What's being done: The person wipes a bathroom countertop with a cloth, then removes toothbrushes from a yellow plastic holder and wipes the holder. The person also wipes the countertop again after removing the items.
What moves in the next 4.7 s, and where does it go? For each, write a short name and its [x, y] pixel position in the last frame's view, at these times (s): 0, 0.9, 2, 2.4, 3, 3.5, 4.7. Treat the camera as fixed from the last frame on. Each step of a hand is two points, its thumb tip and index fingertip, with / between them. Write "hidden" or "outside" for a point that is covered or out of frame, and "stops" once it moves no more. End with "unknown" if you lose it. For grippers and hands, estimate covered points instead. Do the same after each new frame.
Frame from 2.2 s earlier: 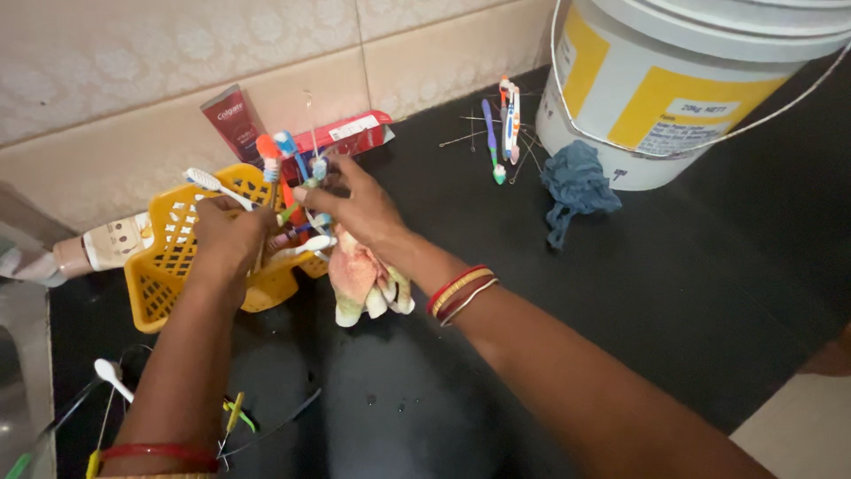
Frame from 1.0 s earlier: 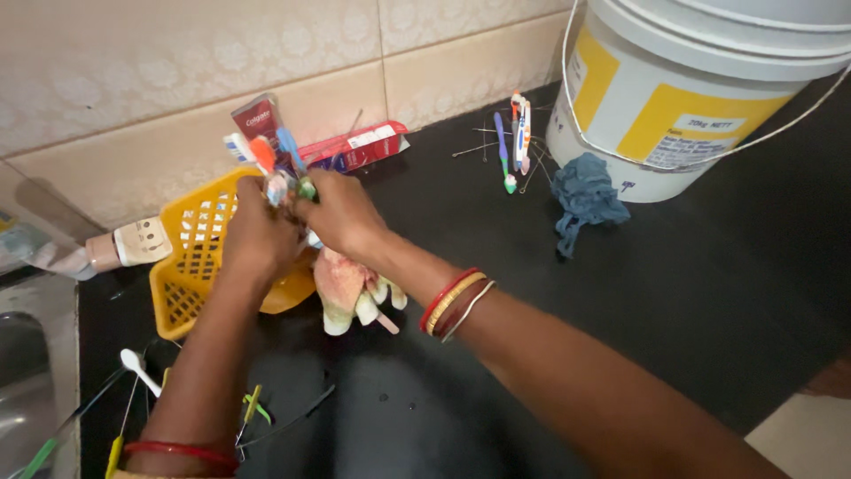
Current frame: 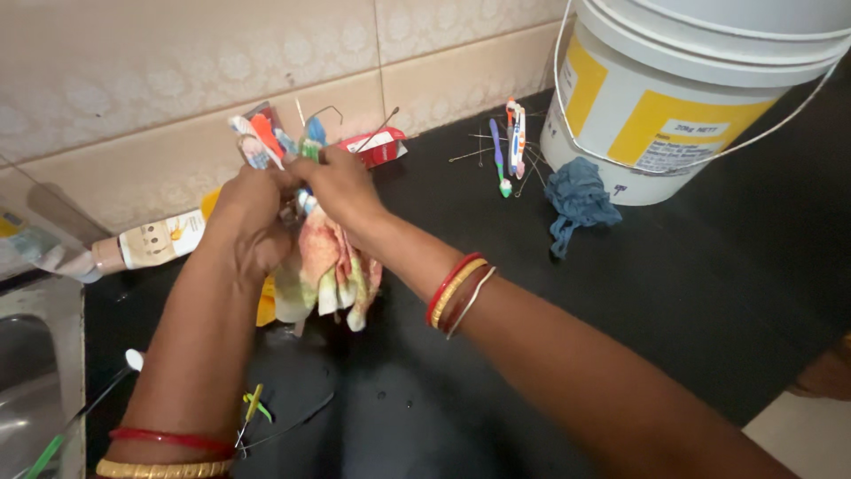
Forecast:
yellow plastic holder: [263, 295] [243, 297] [251, 294] [257, 254] [277, 261] [290, 263] [391, 298]
pink and cream cloth: [330, 266] [327, 266] [343, 276] [361, 271] [389, 267] [427, 253] [451, 283]
orange toothbrush: [267, 137] hidden [288, 170] [307, 169] [306, 227] [306, 227] [319, 216]
white toothbrush: hidden hidden hidden hidden [353, 238] [385, 236] [403, 267]
white and navy toothbrush: [250, 138] [241, 107] [298, 240] [323, 232] [368, 194] [376, 176] [356, 174]
light blue toothbrush: [314, 133] [281, 132] hidden hidden hidden [375, 171] [393, 203]
green toothbrush: [311, 150] hidden hidden hidden [350, 242] [390, 232] [421, 265]
wooden toothbrush: hidden hidden hidden hidden [383, 172] [407, 187] [499, 219]
metal tongue cleaner: hidden hidden [286, 339] [306, 338] [338, 343] [369, 316] [381, 332]
left hand: [294, 173]/[303, 160] [268, 118]/[286, 130] [250, 213]/[271, 206] [312, 254]/[306, 221] [339, 272]/[319, 244] [334, 268]/[318, 238] [342, 223]/[343, 224]
right hand: [293, 160]/[298, 174] [270, 150]/[243, 163] [299, 200]/[304, 183] [316, 194]/[321, 175] [357, 175]/[356, 184] [395, 160]/[393, 170] [380, 229]/[398, 199]

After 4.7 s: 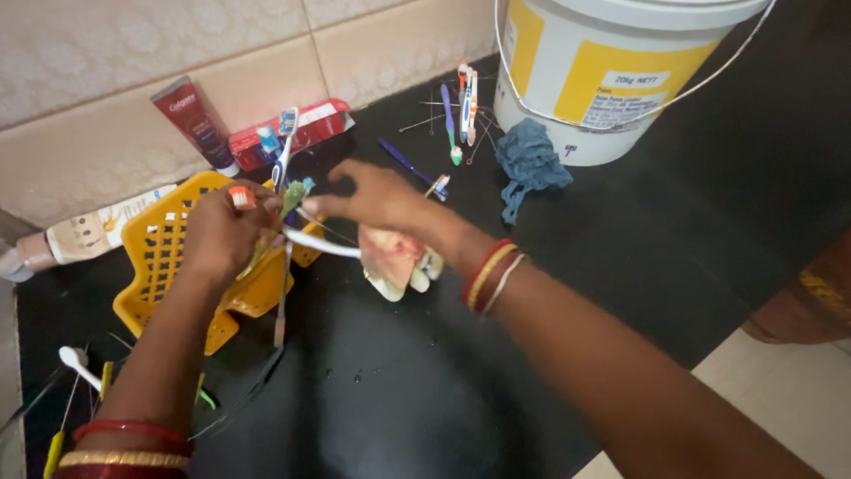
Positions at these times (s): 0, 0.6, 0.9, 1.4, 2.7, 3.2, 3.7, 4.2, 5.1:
yellow plastic holder: [199, 266] [199, 266] [199, 266] [199, 266] [199, 266] [215, 256] [211, 255] [204, 265] [220, 258]
pink and cream cloth: [396, 259] [391, 269] [367, 244] [421, 271] [363, 191] [424, 240] [377, 275] [368, 264] [452, 236]
orange toothbrush: [243, 200] [274, 141] [331, 114] [397, 208] [393, 192] stops
white toothbrush: [323, 243] [413, 343] stops
white and navy toothbrush: [285, 153] [272, 163] [265, 169] [253, 178] [275, 192] [275, 192] [276, 176] [283, 158] [391, 141]
light blue toothbrush: [271, 146] [271, 146] [271, 146] [271, 146] [271, 146] [271, 146] [280, 173] [259, 133] [373, 159]
green toothbrush: [282, 213] [282, 213] [282, 213] [282, 213] [274, 36] [366, 150] [382, 197] stops
pink toothbrush: hidden [290, 253] [290, 253] hidden [317, 123] [394, 154] [436, 279] stops
left hand: [274, 205]/[277, 207] [278, 124]/[268, 114] [306, 116]/[295, 93] [286, 197]/[261, 188] [269, 119]/[271, 115] [297, 208]/[275, 202] [294, 202]/[278, 209] [283, 162]/[277, 161] [297, 208]/[291, 213]
right hand: [313, 209]/[336, 178] [310, 189]/[317, 174] [319, 139]/[320, 142] [389, 202]/[408, 210] [334, 75]/[343, 82] [398, 167]/[414, 164] [300, 214]/[310, 191] [295, 193]/[304, 167] [403, 169]/[416, 164]

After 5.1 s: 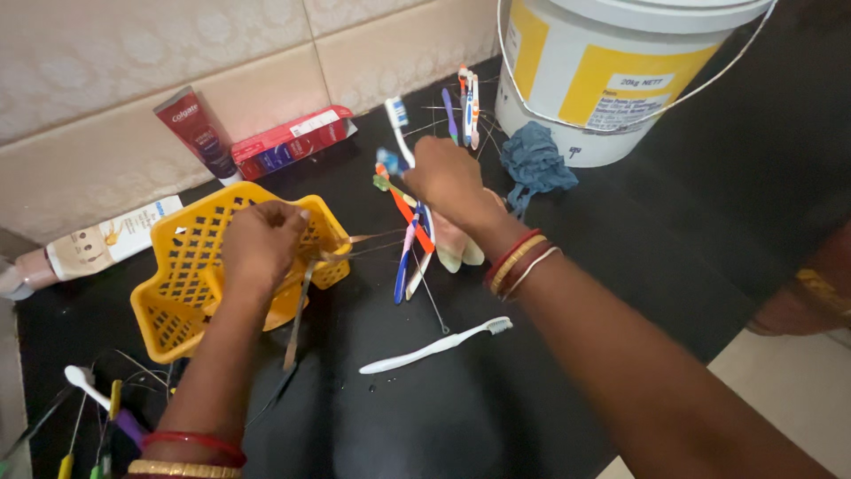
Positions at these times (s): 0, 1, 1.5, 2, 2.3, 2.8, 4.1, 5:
yellow plastic holder: [226, 266] [217, 269] [225, 265] [212, 271] [213, 271] [200, 265] [195, 249] [190, 220]
pink and cream cloth: [459, 239] [381, 299] [379, 281] [463, 212] [501, 226] [418, 249] [464, 206] [363, 254]
white and navy toothbrush: [404, 146] [371, 236] stops
light blue toothbrush: [392, 165] [429, 222] stops
left hand: [303, 213]/[296, 218] [273, 229]/[272, 223] [280, 227]/[281, 222] [271, 230]/[263, 228] [272, 230]/[263, 227] [240, 198]/[251, 222] [253, 205]/[252, 215] [53, 239]/[63, 235]
right hand: [409, 173]/[421, 167] [310, 251]/[321, 245] [316, 216]/[327, 219] [390, 135]/[407, 139] [411, 198]/[418, 189] [282, 266]/[300, 249] [347, 175]/[362, 161] [293, 181]/[309, 192]

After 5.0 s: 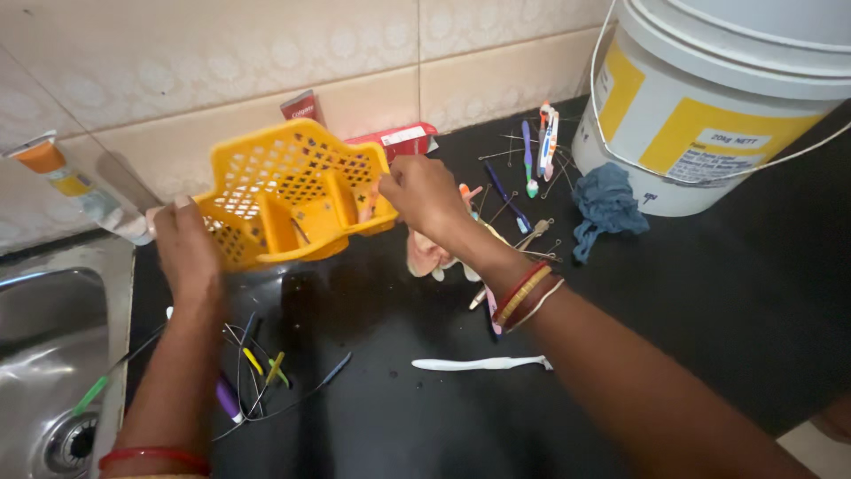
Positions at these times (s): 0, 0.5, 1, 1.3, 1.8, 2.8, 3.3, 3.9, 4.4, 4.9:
yellow plastic holder: [293, 197] [286, 222] [324, 240] [338, 227] [344, 219] [296, 189] [259, 169] [224, 168] [217, 128] [167, 126]
pink and cream cloth: [432, 253] [429, 259] [439, 261] [440, 262] [442, 266] [439, 183] [323, 202] [253, 233] [178, 221] [129, 217]
left hand: [183, 195]/[187, 194] [177, 215]/[237, 218] [262, 271]/[264, 223] [297, 286]/[273, 223] [306, 274]/[287, 211] [224, 199]/[247, 188] [202, 198]/[264, 187] [169, 198]/[231, 175] [75, 162]/[166, 169] [11, 154]/[117, 156]
right hand: [383, 176]/[393, 188] [389, 189]/[398, 185] [409, 203]/[411, 206] [421, 188]/[421, 181] [425, 193]/[432, 193] [377, 63]/[379, 77] [334, 93]/[324, 108] [232, 167]/[232, 136] [106, 223]/[111, 210] [127, 275]/[101, 210]

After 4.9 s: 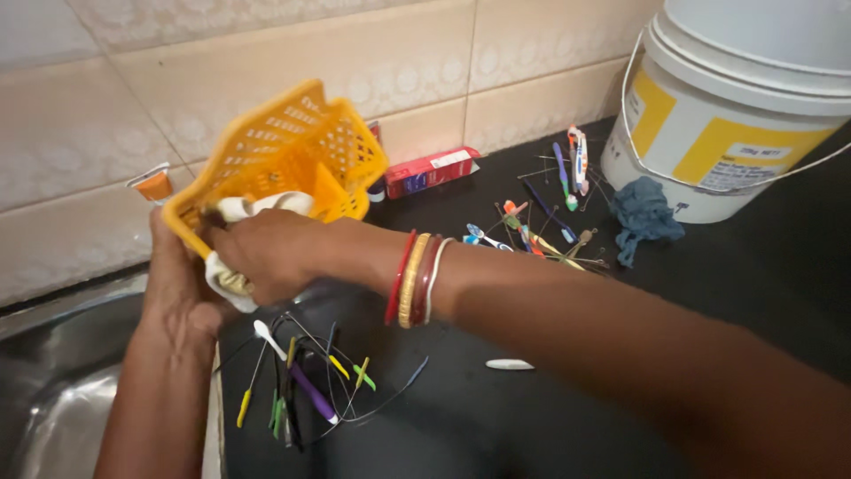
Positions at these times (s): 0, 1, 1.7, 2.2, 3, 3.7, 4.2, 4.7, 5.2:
yellow plastic holder: [282, 166] [276, 157] [265, 156] [219, 183] [226, 200] [200, 210] [160, 208] [92, 170] [116, 171]
pink and cream cloth: [246, 246] [232, 218] [198, 220] [203, 195] [257, 219] [234, 219] [213, 233] [159, 212] [225, 227]
left hand: [170, 195]/[238, 194] [162, 160]/[232, 167] [149, 197]/[221, 185] [109, 232]/[167, 186] [96, 219]/[147, 182] [68, 225]/[123, 179] [13, 232]/[94, 178] [61, 263]/[143, 194] [102, 246]/[169, 185]
right hand: [248, 297]/[222, 241] [239, 280]/[234, 249] [203, 277]/[201, 245] [165, 151]/[211, 152] [252, 268]/[231, 265] [237, 267]/[233, 265] [240, 303]/[224, 261] [165, 282]/[152, 247] [251, 251]/[254, 251]

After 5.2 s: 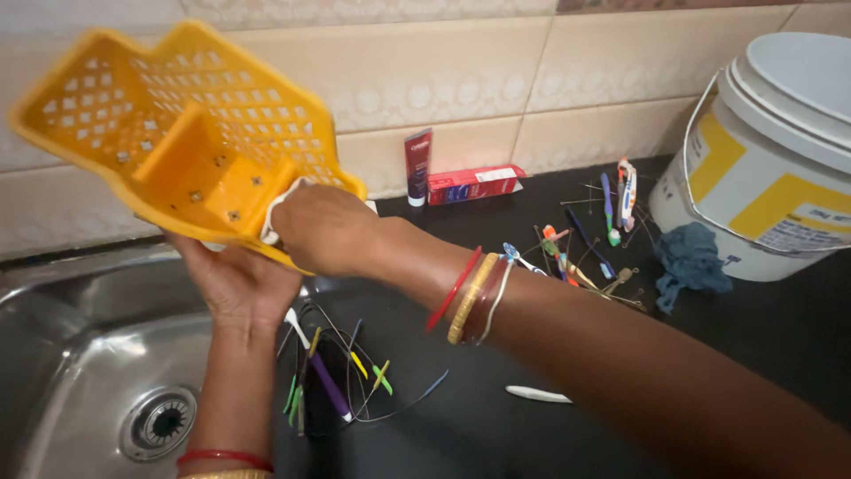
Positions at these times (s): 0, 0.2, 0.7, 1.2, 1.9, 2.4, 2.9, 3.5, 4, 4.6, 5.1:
yellow plastic holder: [193, 146] [206, 152] [223, 146] [241, 151] [257, 154] [269, 160] [275, 144] [285, 146] [292, 145] [292, 128] [309, 126]
pink and cream cloth: [279, 213] [282, 219] [295, 223] [309, 228] [264, 200] [276, 201] [284, 175] [310, 117] [323, 108] [296, 190] hidden
left hand: [172, 217]/[235, 166] [164, 215]/[237, 164] [166, 201]/[231, 146] [172, 189]/[245, 149] [185, 198]/[229, 173] [178, 189]/[220, 165] [188, 180]/[225, 155] [201, 179]/[237, 154] [210, 177]/[247, 154] [216, 170]/[250, 137] [225, 152]/[256, 131]
right hand: [300, 240]/[302, 241] [306, 255]/[295, 255] [315, 243]/[308, 235] [336, 255]/[316, 247] [285, 215]/[286, 187] [315, 218]/[287, 204] [303, 182]/[304, 160] [330, 128]/[317, 113] [339, 101]/[326, 74] [317, 189]/[302, 163] [328, 129]/[326, 112]

